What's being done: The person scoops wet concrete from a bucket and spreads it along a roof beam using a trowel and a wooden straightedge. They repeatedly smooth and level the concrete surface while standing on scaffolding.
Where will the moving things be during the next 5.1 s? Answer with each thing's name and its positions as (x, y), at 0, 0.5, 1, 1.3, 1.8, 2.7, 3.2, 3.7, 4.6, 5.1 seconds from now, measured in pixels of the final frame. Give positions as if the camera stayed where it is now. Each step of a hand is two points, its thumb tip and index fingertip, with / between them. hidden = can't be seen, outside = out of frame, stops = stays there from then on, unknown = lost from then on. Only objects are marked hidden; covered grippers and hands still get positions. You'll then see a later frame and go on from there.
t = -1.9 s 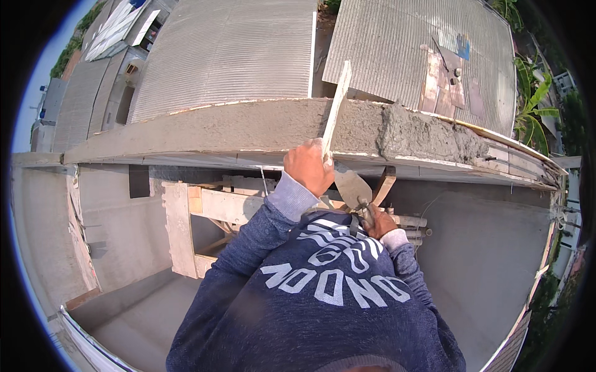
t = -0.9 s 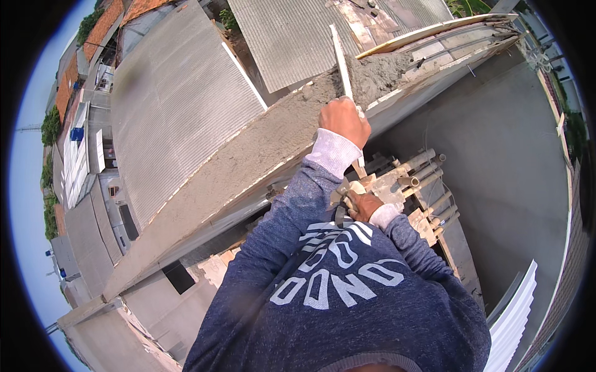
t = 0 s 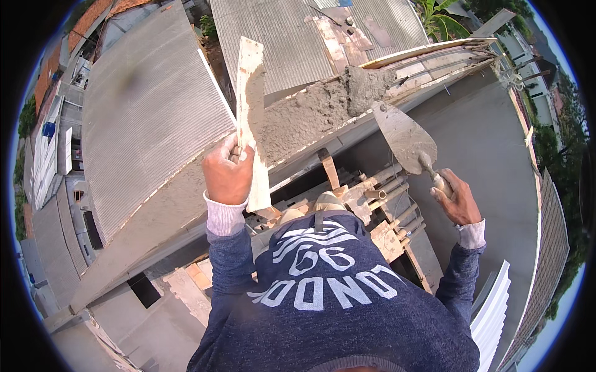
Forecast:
wooden straightedge: (250, 124) (205, 179) (213, 161) (202, 173) (202, 170) (350, 90) (303, 111) (182, 207) (189, 239) (186, 249)
trowel with wooden handle: (414, 149) (353, 111) (347, 116) (387, 98) (421, 145) (415, 140) (404, 119) (326, 113) (341, 124) (243, 194)
left hand: (249, 146)/(243, 137) (211, 203)/(202, 191) (215, 187)/(209, 176) (207, 196)/(203, 189) (208, 193)/(204, 185) (362, 117)/(356, 115) (310, 146)/(302, 140) (200, 221)/(194, 220) (204, 252)/(196, 248) (202, 260)/(195, 255)
right hand: (434, 190)/(438, 176) (381, 124)/(380, 132) (380, 144)/(386, 129) (410, 121)/(413, 107) (443, 169)/(447, 169) (430, 174)/(426, 173) (423, 155)/(417, 150) (355, 141)/(353, 134) (364, 148)/(370, 145) (274, 207)/(279, 196)

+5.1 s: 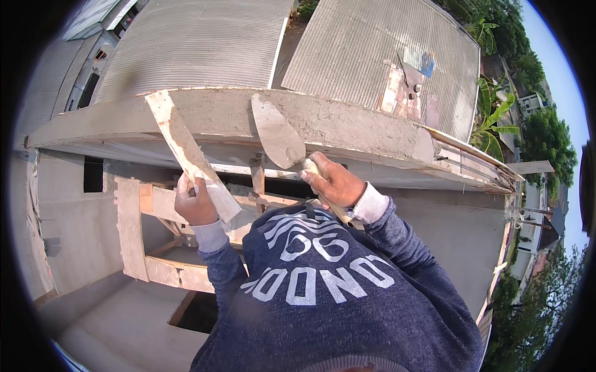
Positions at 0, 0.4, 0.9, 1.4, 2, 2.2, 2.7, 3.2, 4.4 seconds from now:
wooden straightedge: (189, 155) (289, 117) (312, 110) (165, 106) (155, 112) (166, 110) (211, 106) (321, 113) (271, 95)
trowel with wooden handle: (285, 147) (373, 116) (405, 122) (390, 118) (388, 121) (376, 115) (377, 127) (397, 122) (425, 144)
left hand: (197, 175)/(191, 167) (287, 150)/(281, 136) (305, 143)/(299, 138) (165, 135)/(162, 132) (154, 135)/(151, 129) (165, 134)/(163, 131) (206, 137)/(202, 134) (314, 146)/(310, 141) (268, 110)/(265, 104)
right hand: (305, 175)/(310, 171) (382, 146)/(379, 147) (412, 151)/(408, 149) (399, 151)/(396, 150) (394, 153)/(392, 150) (387, 152)/(385, 148) (384, 158)/(384, 152) (398, 159)/(399, 153) (412, 171)/(417, 171)

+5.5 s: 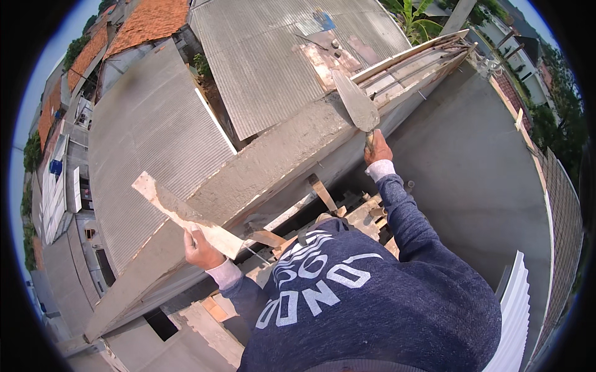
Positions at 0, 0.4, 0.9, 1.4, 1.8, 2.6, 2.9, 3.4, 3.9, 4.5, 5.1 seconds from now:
wooden straightedge: (184, 216) (175, 227) (175, 238) (175, 248) (177, 256) (182, 271) (189, 289) (178, 278) (171, 255) (201, 160) (242, 114)
trowel with wooden handle: (362, 112) (399, 165) (392, 109) (390, 93) (365, 95) (329, 112) (342, 65) (376, 76) (365, 89) (236, 151) (221, 125)
left hand: (191, 225)/(191, 220) (181, 236)/(180, 232) (182, 246)/(181, 243) (181, 256)/(180, 254) (184, 265)/(182, 264) (192, 278)/(189, 276) (195, 293)/(193, 290) (186, 284)/(185, 283) (177, 267)/(177, 263) (234, 196)/(224, 197) (262, 190)/(243, 177)
right hand: (368, 147)/(374, 135) (396, 194)/(403, 181) (410, 144)/(414, 132) (420, 114)/(416, 98) (402, 99)/(391, 87) (376, 110)/(362, 94) (390, 79)/(379, 60) (386, 114)/(391, 104) (368, 129)/(376, 116) (261, 216)/(260, 181) (266, 193)/(264, 170)

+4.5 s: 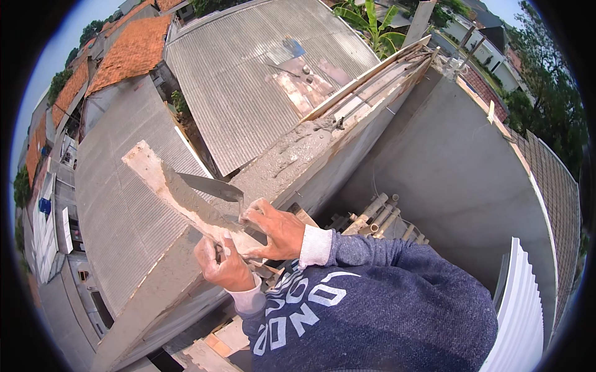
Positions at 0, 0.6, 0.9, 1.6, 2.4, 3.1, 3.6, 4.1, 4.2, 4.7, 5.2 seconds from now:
wooden straightedge: (189, 201) (224, 154) (238, 169) (227, 185) (290, 163) (264, 183) (183, 259) (140, 306) (137, 313) (131, 331) (181, 342)
trowel with wooden handle: (222, 191) (205, 166) (211, 185) (191, 236) (166, 309) (182, 338) (224, 362) outside outside (269, 371) (216, 348)
left hand: (224, 234)/(214, 236) (250, 226)/(230, 215) (228, 237)/(232, 227) (225, 257)/(226, 240) (192, 312)/(188, 302) (202, 336)/(200, 329) (240, 358)/(236, 354) (278, 366)/(275, 363) (282, 366)/(279, 364) (277, 361)/(275, 359) (229, 344)/(232, 336)
right hand: (252, 251)/(247, 217) (254, 228)/(250, 206) (258, 235)/(249, 207) (262, 252)/(245, 235) (324, 189)/(310, 165) (292, 204)/(282, 183) (206, 268)/(190, 253) (161, 310)/(149, 300) (156, 316)/(147, 309) (147, 333)/(134, 322) (210, 329)/(192, 330)

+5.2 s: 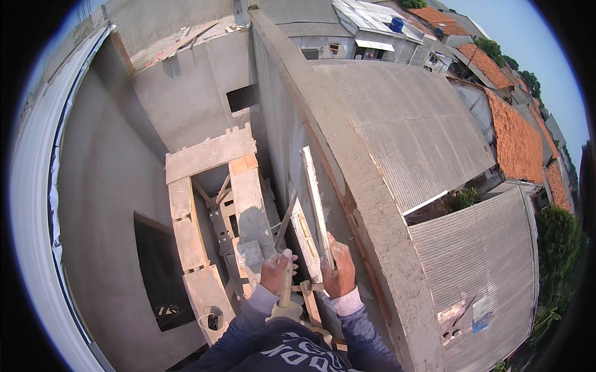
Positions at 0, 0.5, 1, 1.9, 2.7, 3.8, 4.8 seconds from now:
wooden straightedge: (317, 209) (278, 249) (261, 259) (270, 222) (294, 119) (307, 82) (304, 85)
trowel with wooden handle: (283, 231) (304, 242) (284, 248) (433, 260) outside outside outside
left hand: (286, 253)/(291, 257) (296, 262)/(302, 264) (264, 254)/(281, 254) (267, 206)/(274, 211) (284, 128)/(276, 120) (288, 86)/(284, 79) (284, 91)/(282, 82)
right hand: (324, 260)/(331, 237) (302, 292)/(311, 270) (291, 301)/(294, 294) (371, 359)/(396, 340) outside outside outside

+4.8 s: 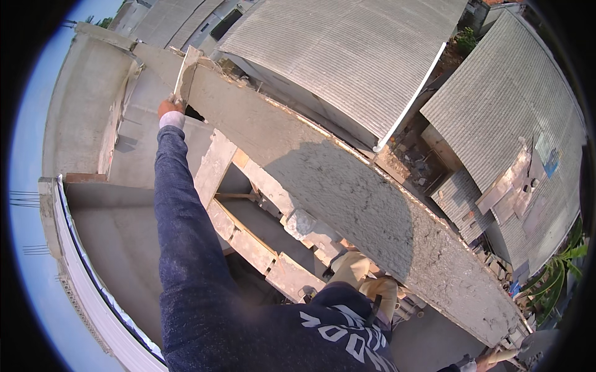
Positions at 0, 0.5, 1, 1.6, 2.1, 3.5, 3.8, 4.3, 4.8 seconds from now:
wooden straightedge: (184, 82) (187, 79) (193, 79) (229, 70) (239, 113) (266, 153) stops
trowel with wooden handle: (531, 348) (534, 341) (531, 346) (534, 331) (535, 332) hidden (171, 42) (181, 63) (170, 42)
left hand: (178, 102)/(172, 96) (182, 100)/(174, 97) (179, 100)/(174, 96) (260, 165)/(253, 149) (226, 139)/(221, 123) (232, 115)/(224, 120) (237, 110)/(234, 115) stops
right hand: (507, 334)/(509, 340) (505, 339)/(508, 345) (495, 347)/(497, 351) (495, 336)/(498, 346) (498, 333)/(501, 340) (530, 240)/(513, 164) (225, 84)/(242, 75) (198, 67)/(201, 50) (193, 55)/(194, 39)

